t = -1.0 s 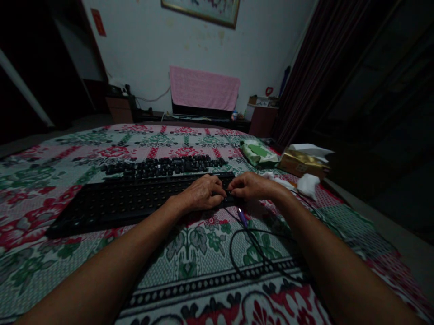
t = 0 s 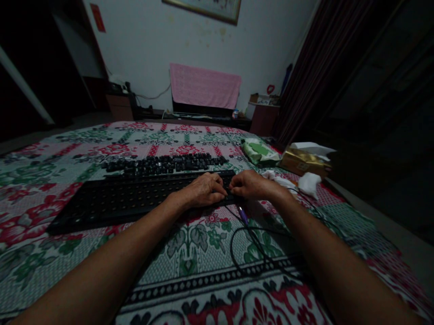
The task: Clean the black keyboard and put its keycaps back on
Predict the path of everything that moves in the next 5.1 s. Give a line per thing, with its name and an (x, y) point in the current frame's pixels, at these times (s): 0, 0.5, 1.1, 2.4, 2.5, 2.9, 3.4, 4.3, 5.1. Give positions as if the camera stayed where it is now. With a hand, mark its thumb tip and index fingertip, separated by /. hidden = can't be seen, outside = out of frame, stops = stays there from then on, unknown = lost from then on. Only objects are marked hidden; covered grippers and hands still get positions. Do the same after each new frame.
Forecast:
small black keycap: (229, 190) (228, 190) hidden hidden hidden hidden hidden hidden (217, 192)
left hand: (222, 197)/(228, 197) (222, 197)/(228, 197) (222, 196)/(227, 195) (225, 192)/(232, 190) (226, 192)/(231, 191) (223, 192)/(228, 190) (219, 193)/(222, 192) (214, 195)/(215, 195) (214, 194)/(218, 194)
right hand: (236, 191)/(231, 193) (237, 192)/(231, 193) (241, 180)/(234, 181) (242, 179)/(237, 178) (242, 179)/(236, 178) (241, 178)/(236, 180) (240, 181)/(233, 181) (228, 188)/(221, 186) (223, 193)/(219, 192)

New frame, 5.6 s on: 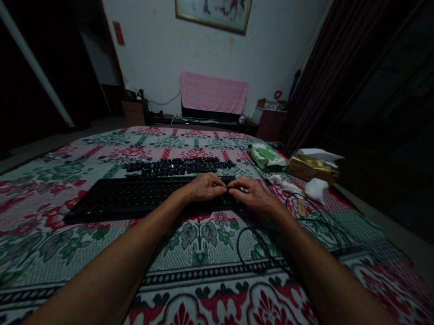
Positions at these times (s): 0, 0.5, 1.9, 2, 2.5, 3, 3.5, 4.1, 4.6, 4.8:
left hand: (224, 189)/(226, 192) (224, 185)/(220, 191) (214, 186)/(214, 189) (214, 186)/(214, 190) (214, 187)/(215, 190) (215, 187)/(215, 190) (215, 191)/(217, 191) (214, 190)/(214, 192) (226, 185)/(229, 185) (223, 187)/(228, 185)
right hand: (232, 191)/(228, 190) (231, 188)/(223, 183) (233, 196)/(229, 194) (233, 196)/(228, 195) (232, 197)/(228, 196) (231, 198)/(230, 197) (232, 199)/(231, 198) (232, 199)/(231, 199) (231, 190)/(225, 188) (230, 188)/(220, 187)

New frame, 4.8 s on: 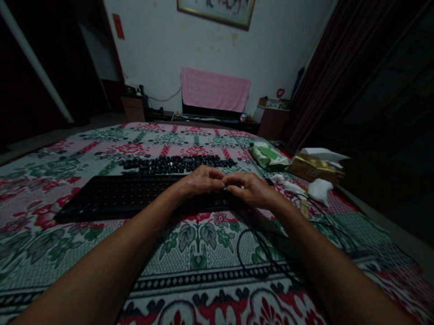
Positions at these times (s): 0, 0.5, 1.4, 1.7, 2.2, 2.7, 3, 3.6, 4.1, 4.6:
left hand: (224, 186)/(228, 185) (223, 185)/(228, 180) (224, 187)/(227, 182) (225, 183)/(229, 176) (225, 181)/(227, 175) (225, 181)/(227, 172) (225, 178)/(227, 170) (223, 187)/(229, 177) (216, 184)/(221, 183) (214, 187)/(219, 187)
right hand: (231, 188)/(221, 187) (232, 188)/(222, 184) (233, 188)/(219, 184) (231, 186)/(223, 182) (227, 183)/(225, 179) (226, 182)/(228, 178) (224, 183)/(224, 176) (229, 188)/(223, 189) (235, 193)/(229, 192) (233, 195)/(228, 194)

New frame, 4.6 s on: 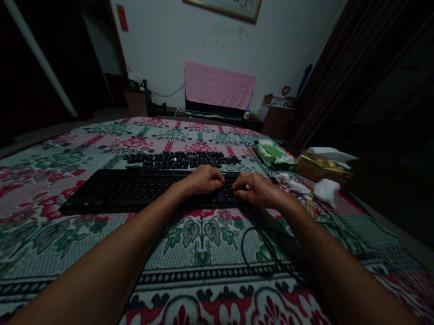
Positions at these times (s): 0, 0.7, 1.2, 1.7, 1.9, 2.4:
left hand: (219, 184)/(224, 185) (228, 192)/(231, 194) (230, 190)/(229, 193) (232, 190)/(229, 193) (227, 185)/(227, 188) (193, 170)/(194, 170)
right hand: (238, 193)/(233, 192) (236, 193)/(234, 195) (236, 191)/(234, 197) (236, 191)/(232, 195) (236, 192)/(235, 194) (231, 172)/(226, 170)

